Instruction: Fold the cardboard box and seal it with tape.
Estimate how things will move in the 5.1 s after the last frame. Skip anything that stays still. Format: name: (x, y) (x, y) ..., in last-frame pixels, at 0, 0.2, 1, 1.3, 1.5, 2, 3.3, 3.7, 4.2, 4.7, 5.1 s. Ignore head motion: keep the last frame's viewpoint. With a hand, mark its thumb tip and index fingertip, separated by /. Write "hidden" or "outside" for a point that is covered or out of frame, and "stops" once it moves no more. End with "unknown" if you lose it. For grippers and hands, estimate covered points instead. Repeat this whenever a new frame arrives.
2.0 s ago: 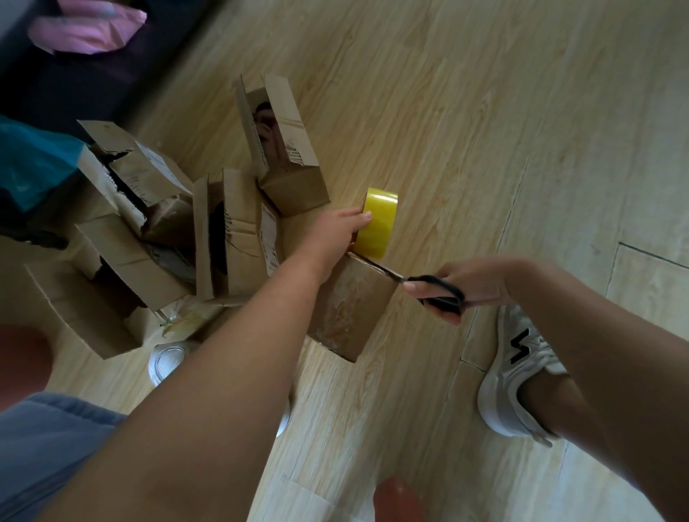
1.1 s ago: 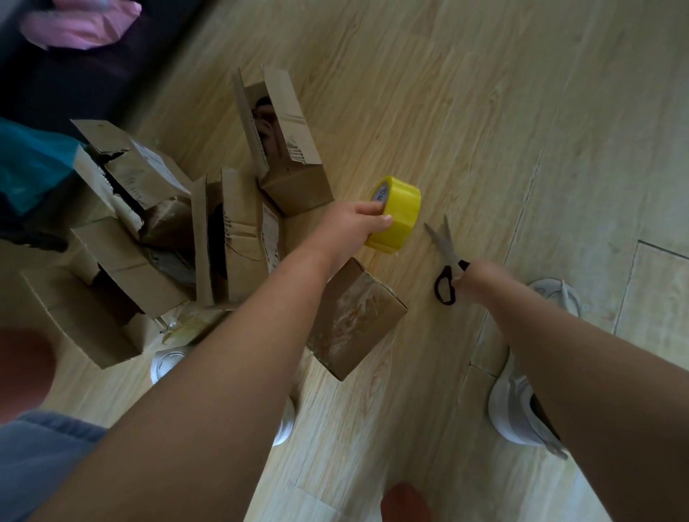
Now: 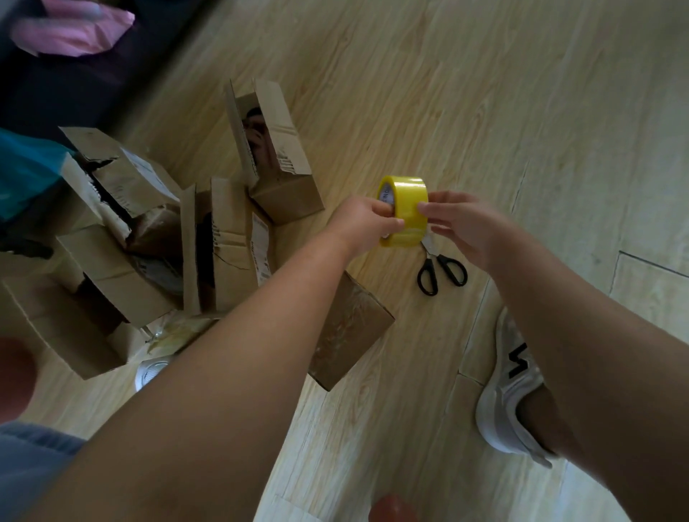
small closed cardboard box with white shipping label: (349, 328) (349, 328) (353, 326) (352, 324) (352, 318) (333, 263) (350, 270) (334, 247) (345, 227) (340, 228) (335, 229)
yellow roll of packing tape: (403, 211) (418, 225) (448, 393) stops
left hand: (404, 223)/(400, 227) (385, 210)/(386, 209) (359, 357)/(319, 276) (367, 360)/(318, 275) (358, 346)/(313, 260) (292, 218)/(279, 155) (313, 293)/(309, 180) (333, 281)/(293, 220) (332, 237)/(319, 231) (307, 240)/(306, 236) (299, 243)/(298, 238)
right hand: (416, 209)/(413, 203) (428, 238)/(425, 226) (385, 270)/(373, 267) (379, 295)/(365, 288) (378, 282)/(375, 297) (377, 302)/(370, 235) (383, 299)/(349, 217) (383, 233)/(424, 143) (384, 236)/(381, 225) (388, 245)/(385, 205) (412, 234)/(411, 208)

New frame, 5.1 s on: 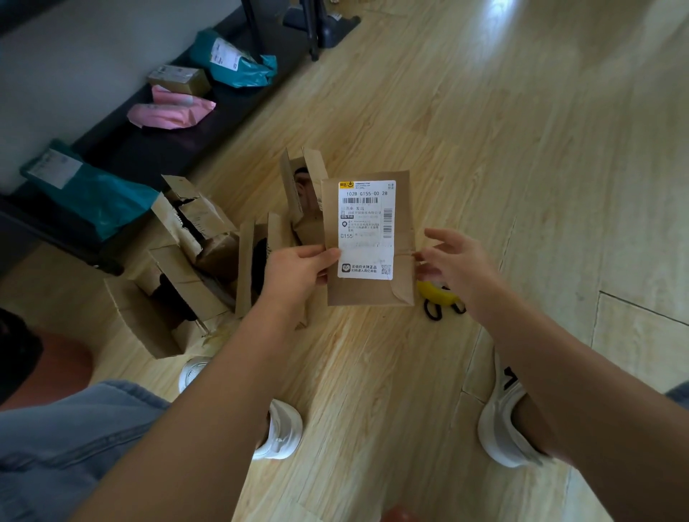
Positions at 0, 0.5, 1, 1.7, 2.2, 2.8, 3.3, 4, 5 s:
small closed cardboard box with white shipping label: (368, 239) (366, 244) (372, 243) (359, 251) (383, 266) (370, 301) (375, 316) stops
yellow roll of packing tape: (438, 292) (438, 292) (438, 292) (438, 292) (438, 292) (438, 292) (435, 251) (432, 233) (384, 302)
left hand: (339, 252)/(340, 247) (328, 269)/(331, 264) (335, 261)/(346, 236) (347, 239)/(344, 243) (358, 263)/(359, 266) (348, 307)/(352, 313) (352, 287)/(343, 269) (367, 278)/(388, 267) (377, 287)/(374, 286)
right hand: (421, 251)/(420, 235) (388, 247)/(392, 266) (397, 255)/(392, 248) (397, 249)/(409, 234) (410, 263)/(407, 257) (395, 293)/(393, 280) (450, 297)/(446, 285) (440, 255)/(440, 256) (401, 292)/(392, 277)

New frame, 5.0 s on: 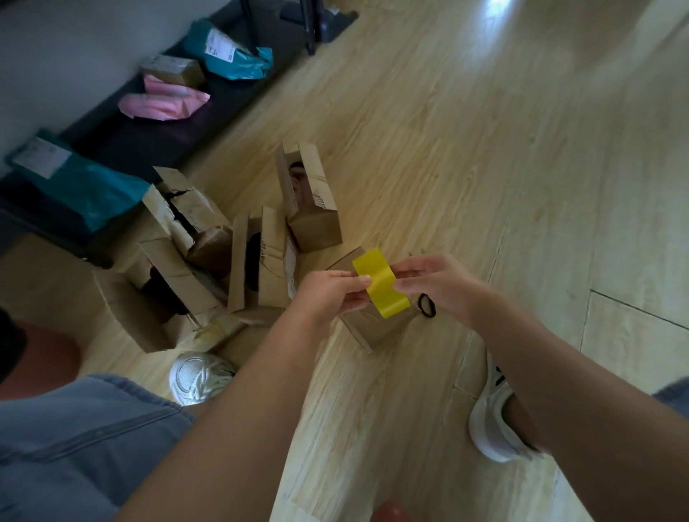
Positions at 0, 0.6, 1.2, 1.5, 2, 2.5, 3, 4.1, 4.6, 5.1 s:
yellow roll of packing tape: (381, 283) (378, 289) (378, 296) (399, 302) (401, 298) (378, 296) (387, 312) (426, 354) (411, 332) (401, 317)
left hand: (371, 282)/(368, 282) (354, 258)/(354, 260) (352, 261)/(353, 262) (380, 267)/(379, 267) (354, 260)/(364, 266) (341, 265)/(329, 254) (341, 239)/(333, 230) (333, 247)/(322, 239) (331, 238)/(324, 232) (329, 250)/(322, 243)
right hand: (395, 288)/(386, 273) (391, 290)/(378, 283) (386, 314)/(379, 303) (406, 304)/(386, 271) (387, 293)/(401, 277) (370, 294)/(376, 298) (366, 285)/(392, 310) (400, 317)/(439, 337) (386, 309)/(408, 325) (382, 307)/(399, 315)

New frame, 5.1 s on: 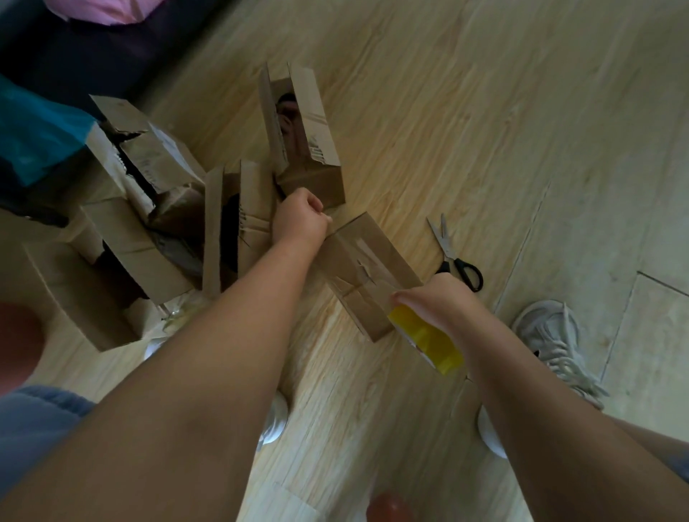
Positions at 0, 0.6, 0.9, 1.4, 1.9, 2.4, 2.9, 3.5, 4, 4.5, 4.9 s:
yellow roll of packing tape: (426, 338) (423, 337) (424, 338) (420, 328) (417, 328) (416, 326) (417, 326) (416, 328) (415, 321) (411, 320) (415, 324)
left hand: (329, 217)/(320, 208) (327, 223)/(319, 216) (350, 242)/(349, 239) (359, 257)/(355, 240) (342, 287)/(362, 253) (337, 294)/(361, 253) (341, 243)/(338, 216) (341, 269)/(363, 236) (364, 279)/(369, 250) (342, 269)/(352, 228) (339, 302)/(368, 261)
right hand: (393, 296)/(414, 308) (392, 297)/(408, 310) (390, 290)/(417, 302) (391, 291)/(406, 323) (386, 289)/(400, 318) (384, 290)/(401, 317) (385, 290)/(400, 313) (387, 290)/(403, 318) (400, 283)/(403, 313) (396, 277)/(399, 302) (403, 288)/(406, 320)

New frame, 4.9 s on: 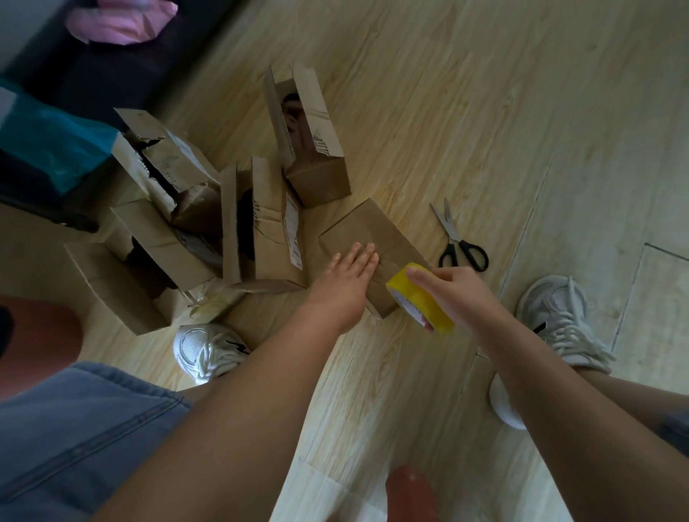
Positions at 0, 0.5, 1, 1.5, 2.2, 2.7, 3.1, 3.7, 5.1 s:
small closed cardboard box with white shipping label: (377, 251) (380, 252) (377, 251) (376, 254) (388, 249) (380, 263) (378, 270) (398, 261) (389, 248)
yellow roll of packing tape: (420, 298) (446, 340) (429, 328) (436, 335) (454, 291) (413, 248) (405, 253) (440, 311) (414, 291)
left hand: (349, 285)/(374, 245) (349, 287)/(375, 243) (368, 298)/(390, 254) (370, 315)/(401, 271) (402, 285)/(382, 229) (360, 236)/(365, 225) (364, 235)/(367, 232) (364, 230)/(374, 244) (383, 281)/(376, 215)
right hand: (407, 264)/(412, 295) (421, 296)/(451, 334) (422, 296)/(437, 322) (422, 300)/(439, 324) (437, 246)/(464, 280) (405, 207)/(426, 248) (387, 209)/(420, 243) (431, 268)/(457, 304) (406, 272)/(418, 302)

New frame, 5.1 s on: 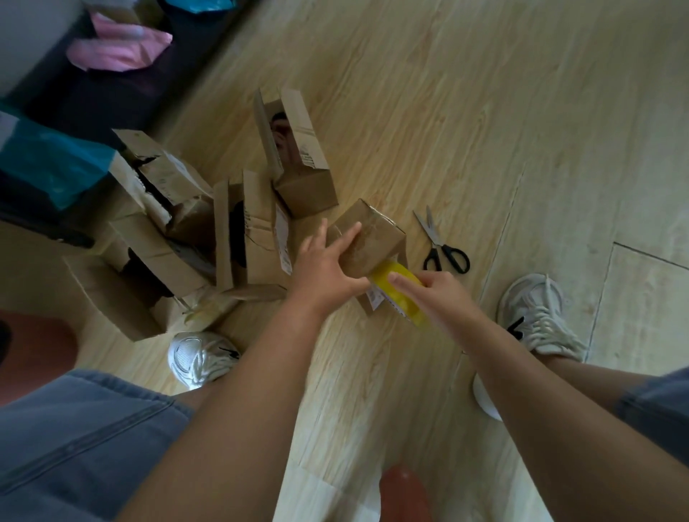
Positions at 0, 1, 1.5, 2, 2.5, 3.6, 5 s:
small closed cardboard box with white shipping label: (369, 248) (367, 248) (373, 247) (380, 244) (371, 248) (366, 298) (364, 295)
yellow roll of packing tape: (399, 292) (410, 304) (412, 320) (414, 315) (402, 285) (398, 262) (398, 262)
black-handled scissors: (438, 244) (438, 244) (438, 244) (438, 244) (438, 244) (438, 243) (434, 267)
left hand: (368, 281)/(359, 220) (359, 278)/(354, 211) (393, 258)/(361, 216) (397, 264)/(363, 225) (392, 260)/(350, 201) (349, 259)/(324, 272) (348, 259)/(325, 271)
right hand: (388, 272)/(401, 300) (394, 288)/(406, 310) (400, 276)/(425, 317) (403, 285)/(416, 319) (399, 276)/(412, 286) (443, 258)/(449, 258) (436, 287)/(448, 293)

